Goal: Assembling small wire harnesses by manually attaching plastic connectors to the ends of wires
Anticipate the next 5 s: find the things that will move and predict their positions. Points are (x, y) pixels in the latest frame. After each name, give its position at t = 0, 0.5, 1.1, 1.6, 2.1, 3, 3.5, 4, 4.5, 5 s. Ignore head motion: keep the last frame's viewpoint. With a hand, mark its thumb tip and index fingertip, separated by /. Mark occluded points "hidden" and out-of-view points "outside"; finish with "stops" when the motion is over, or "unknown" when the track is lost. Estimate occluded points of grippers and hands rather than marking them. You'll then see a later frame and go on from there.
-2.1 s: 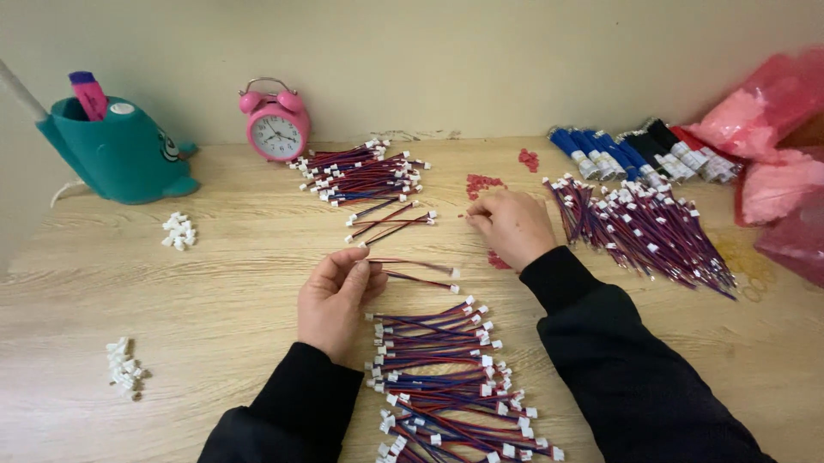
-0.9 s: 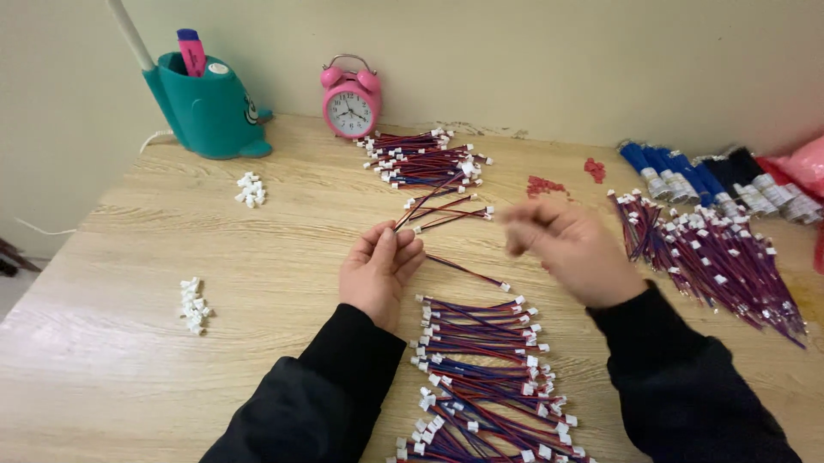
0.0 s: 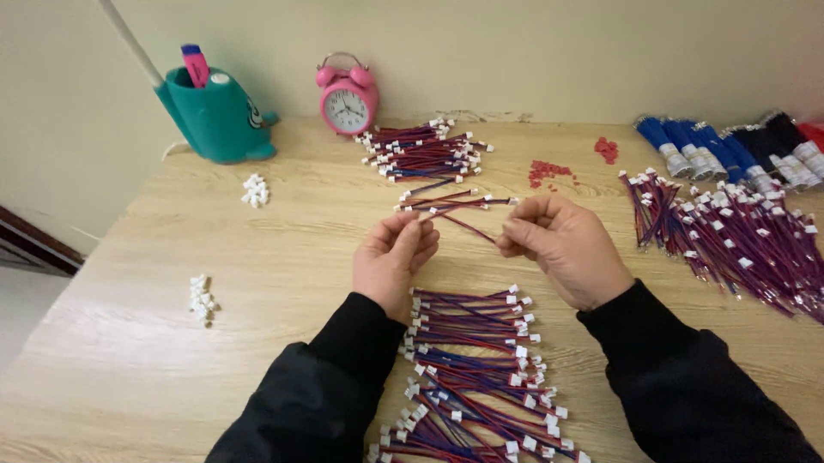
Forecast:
red and blue wire with white connectors: (449, 220) (454, 226) (454, 231) (453, 234) (455, 245) (455, 249) (478, 271) (474, 287) stops
red and blue wire with white connectors: (469, 228) (454, 221) (454, 221) (454, 221) (454, 221) (454, 221) (467, 227) (454, 233) (448, 220) (450, 220)
left hand: (418, 225)/(416, 215) (422, 231)/(423, 219) (433, 234)/(434, 222) (439, 235)/(440, 224) (447, 245)/(438, 222) (449, 248)/(438, 221) (433, 256)/(439, 241) (416, 228)/(423, 223) stops
right hand: (506, 224)/(514, 214) (469, 223)/(466, 206) (459, 239)/(461, 226) (454, 242)/(452, 227) (452, 246)/(445, 239) (460, 256)/(451, 246) (482, 229)/(483, 219) (483, 234)/(490, 233) (550, 219)/(546, 211) (528, 205)/(532, 205)

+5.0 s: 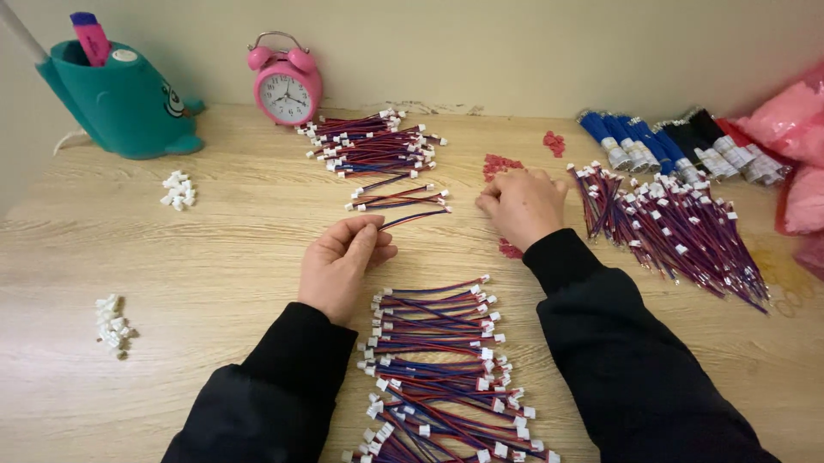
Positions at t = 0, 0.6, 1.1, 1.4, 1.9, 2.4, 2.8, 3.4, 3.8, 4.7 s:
red and blue wire with white connectors: (407, 217) (424, 225) (409, 230) (408, 233) (405, 234) (406, 238) (403, 238) (401, 238) (399, 238) (429, 263)
left hand: (370, 229)/(380, 220) (379, 230)/(380, 223) (390, 234)/(393, 223) (392, 235)/(385, 216) (394, 236)/(382, 214) (396, 238)/(385, 214) (391, 238)/(381, 215) (394, 240)/(383, 213) (392, 240)/(381, 210) (379, 249)/(369, 210)
right hand: (485, 199)/(488, 199) (448, 206)/(450, 186) (416, 238)/(415, 223) (415, 237)/(413, 220) (410, 237)/(403, 226) (404, 246)/(400, 231) (402, 243)/(395, 234) (404, 241)/(398, 240) (403, 239)/(392, 235) (417, 201)/(418, 189)

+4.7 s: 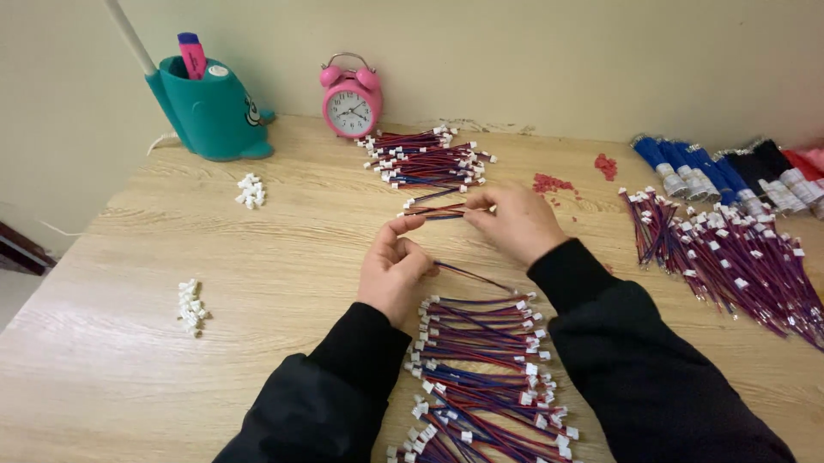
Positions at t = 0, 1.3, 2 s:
red and blue wire with white connectors: (444, 211) (472, 232) (477, 240)
left hand: (428, 259)/(420, 221) (427, 242)/(432, 230) (432, 242)/(435, 234)
right hand: (466, 216)/(467, 204) (552, 228)/(553, 224) (547, 223)/(550, 239)

